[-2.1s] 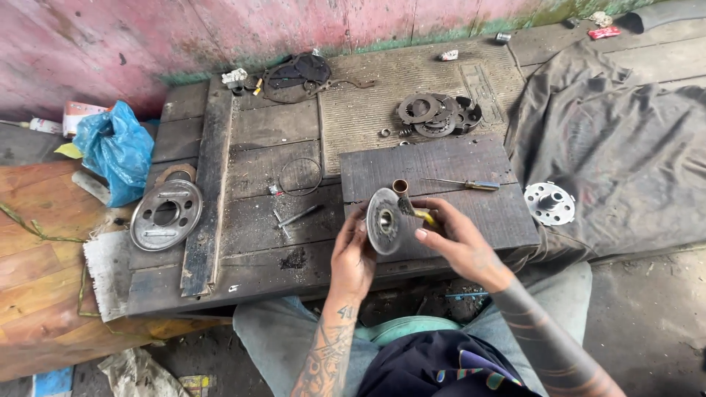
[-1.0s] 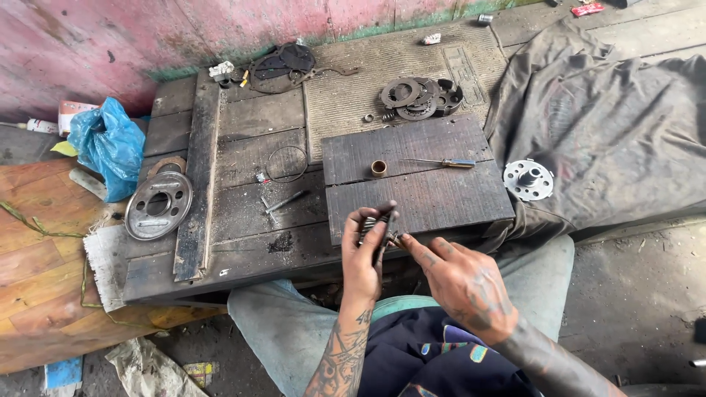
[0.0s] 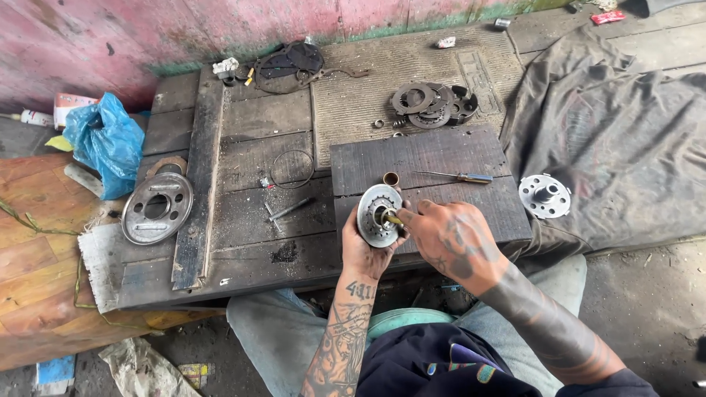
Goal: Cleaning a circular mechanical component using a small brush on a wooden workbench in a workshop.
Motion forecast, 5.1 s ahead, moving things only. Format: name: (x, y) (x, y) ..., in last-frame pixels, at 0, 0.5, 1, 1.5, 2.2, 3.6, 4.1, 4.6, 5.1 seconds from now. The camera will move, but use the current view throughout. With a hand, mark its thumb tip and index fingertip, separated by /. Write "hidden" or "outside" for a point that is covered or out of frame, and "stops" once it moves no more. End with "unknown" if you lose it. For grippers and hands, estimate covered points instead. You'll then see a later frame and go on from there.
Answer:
round metal clutch plate with gear hub: (379, 215) (353, 209) (337, 219) (336, 228) (337, 231) (398, 274) (395, 278) (384, 285) (410, 316)
small yellow-handled brush: (395, 219) (427, 190) (421, 179) (425, 162) (442, 156) (456, 270) (462, 275) (433, 290) hidden
thin brass washer ring: hidden hidden hidden (420, 169) (427, 194) stops
left hand: (365, 192)/(385, 198) (336, 196)/(358, 184) (316, 211)/(338, 192) (315, 218)/(332, 202) (316, 222)/(337, 203) (387, 255)/(393, 251) (383, 264)/(383, 264) (380, 277)/(375, 275) (422, 319)/(394, 300)
right hand: (415, 226)/(403, 220) (442, 201)/(437, 189) (422, 192)/(424, 173) (419, 156)/(406, 155) (442, 156)/(423, 153) (464, 276)/(467, 269) (457, 278)/(460, 273) (420, 293)/(419, 285) (421, 301)/(436, 324)

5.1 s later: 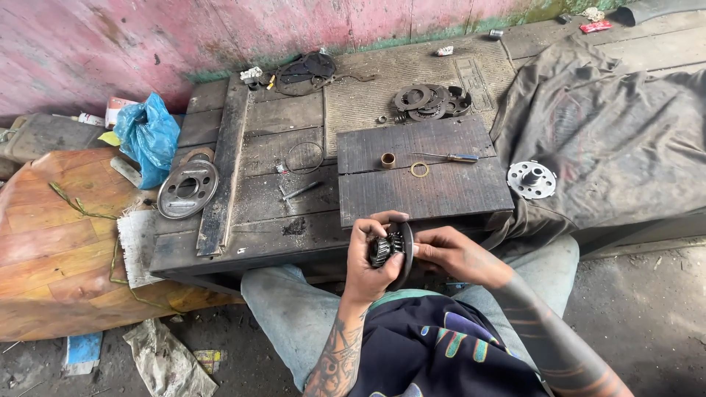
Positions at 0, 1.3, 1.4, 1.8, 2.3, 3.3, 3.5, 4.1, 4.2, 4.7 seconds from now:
round metal clutch plate with gear hub: (394, 250) (385, 252) (387, 252) (390, 256) (398, 250) (404, 252) (406, 253) stops
small yellow-handled brush: hidden (431, 225) (431, 220) (394, 248) (411, 249) (417, 239) (420, 243) (431, 238) (410, 259) (425, 241)
left hand: (404, 252)/(381, 239) (356, 236)/(394, 220) (354, 232)/(396, 223) (369, 225)/(411, 223) (366, 220)/(404, 211) (374, 225)/(401, 212) (385, 224)/(409, 214) (397, 232)/(418, 221) (401, 231)/(420, 221) (406, 234)/(419, 222)
right hand: (406, 246)/(419, 267) (424, 230)/(429, 227) (430, 223)/(435, 222) (392, 248)/(396, 249) (409, 254)/(408, 245) (421, 239)/(421, 235) (416, 250)/(417, 244) (428, 243)/(429, 238) (413, 263)/(411, 258) (431, 245)/(428, 245)

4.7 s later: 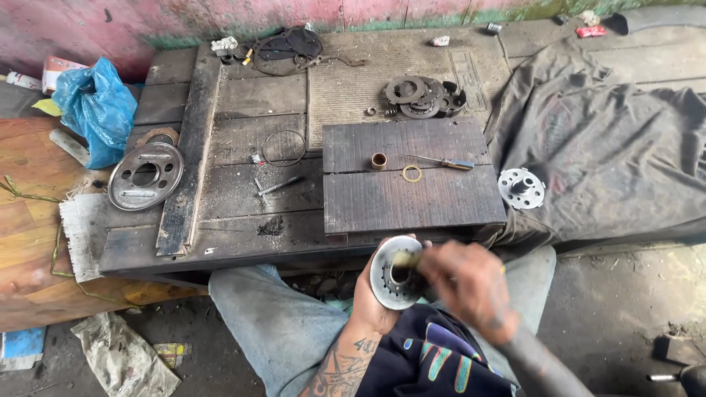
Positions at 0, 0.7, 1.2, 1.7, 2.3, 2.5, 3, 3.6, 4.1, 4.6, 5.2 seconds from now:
round metal clutch plate with gear hub: (398, 272) (391, 268) (379, 263) (377, 265) (392, 271) (400, 275) (403, 274) (406, 275) (388, 272) (368, 261) (376, 263)
small yellow-handled brush: (417, 260) (399, 269) (415, 270) (417, 265) (415, 261) (410, 261) (420, 244) (400, 293) (388, 305) (400, 279) (401, 258)
left hand: (395, 248)/(409, 235) (383, 247)/(400, 235) (365, 245)/(387, 229) (361, 250)/(383, 232) (380, 252)/(401, 242) (386, 249)/(411, 242) (394, 253)/(409, 241) (406, 256)/(422, 244) (384, 248)/(399, 240) (361, 240)/(375, 227) (362, 244)/(380, 231)
right hand: (423, 265)/(420, 264) (408, 276)/(410, 277) (429, 277)/(427, 266) (429, 274)/(428, 259) (430, 268)/(430, 255) (422, 269)/(421, 256) (427, 267)/(423, 261) (415, 298)/(408, 278) (405, 311)/(397, 290) (410, 284)/(408, 270) (411, 265)/(410, 252)

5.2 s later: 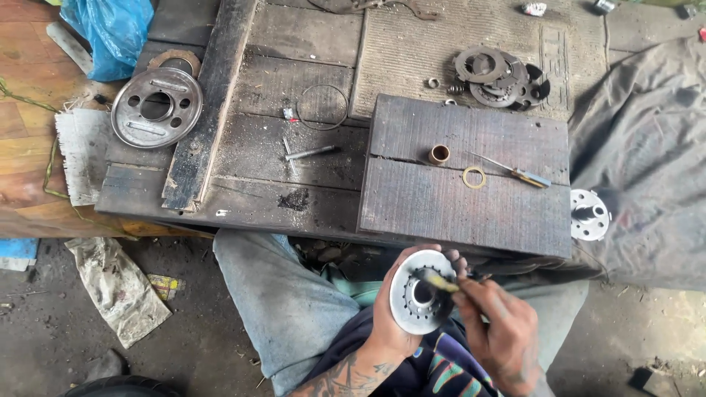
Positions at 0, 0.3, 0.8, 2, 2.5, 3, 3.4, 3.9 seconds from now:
round metal clutch plate with gear hub: (422, 291) (436, 300) (441, 308) (427, 306) (427, 310) (429, 317) (435, 320) (439, 310)
small yellow-handled brush: (447, 285) (447, 290) (462, 288) (427, 305) (442, 304) (435, 339) (444, 328) (432, 347)
left hand: (408, 263)/(433, 253) (427, 273)/(452, 262) (426, 275)/(452, 266) (441, 287)/(452, 273) (424, 283)/(445, 276) (426, 274)/(457, 278) (422, 272)/(454, 267) (420, 276)/(452, 261)
right hand: (458, 297)/(459, 281) (455, 304)/(458, 286) (474, 302)/(476, 283) (438, 318)/(443, 297) (452, 309)/(448, 301) (449, 339)/(443, 327) (468, 326)/(458, 326) (448, 347)/(444, 331)

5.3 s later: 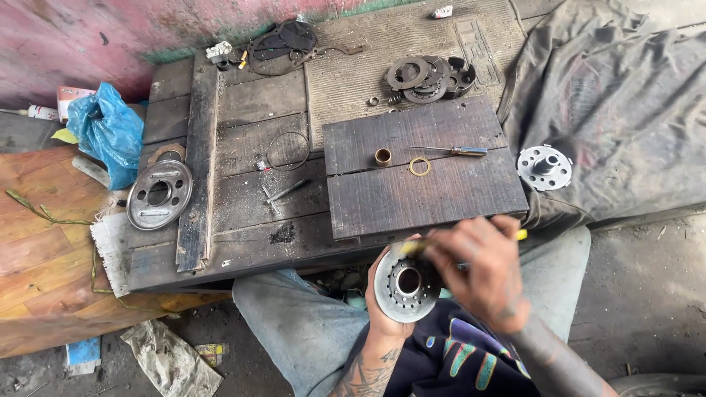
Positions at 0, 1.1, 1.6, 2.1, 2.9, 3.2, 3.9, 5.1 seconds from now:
round metal clutch plate with gear hub: (407, 282) (382, 275) (395, 282) (399, 278) (355, 280) (359, 283) (371, 273) (364, 204)
small yellow-handled brush: (428, 245) (423, 245) (404, 266) (388, 309) (411, 272) (396, 244) (391, 243) (397, 214)
left hand: (383, 261)/(409, 239) (351, 270)/(379, 236) (367, 265)/(390, 239) (376, 255)/(404, 238) (323, 278)/(340, 244) (323, 279)/(341, 248) (336, 268)/(355, 242) (380, 231)/(357, 187)
right hand: (427, 248)/(428, 240) (423, 247)/(427, 237) (404, 271)/(408, 259) (394, 309)/(398, 298) (413, 276)/(414, 264) (396, 246)/(401, 233) (389, 246)/(397, 240) (415, 232)/(403, 220)

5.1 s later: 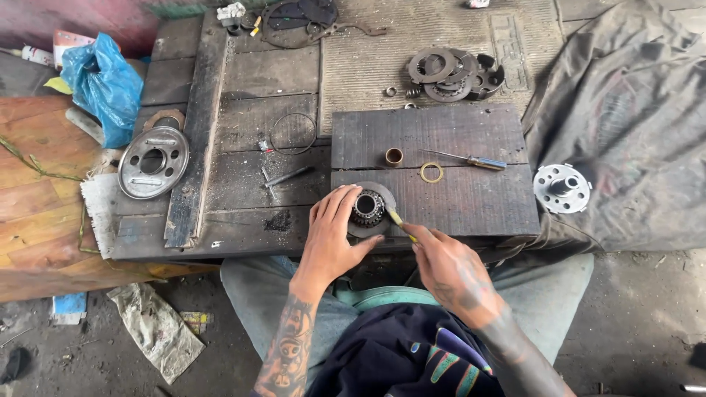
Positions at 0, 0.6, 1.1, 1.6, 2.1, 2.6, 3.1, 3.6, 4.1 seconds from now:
small yellow-handled brush: (400, 224) (391, 203) (397, 201) (393, 196) (384, 185) (390, 199) (391, 208) (384, 184) (393, 206)
left hand: (380, 240)/(362, 189) (379, 240)/(361, 190) (379, 241)/(360, 192) (379, 241)/(360, 192) (379, 241)/(360, 189) (382, 239)/(358, 188) (386, 239)/(358, 189) (392, 233)/(356, 192) (393, 230)/(357, 193)
right hand: (417, 246)/(406, 231) (412, 239)/(399, 212) (423, 240)/(406, 211) (419, 238)/(400, 207) (407, 223)/(392, 197) (415, 234)/(400, 206) (413, 256)/(397, 221) (403, 224)/(394, 191) (414, 245)/(400, 218)

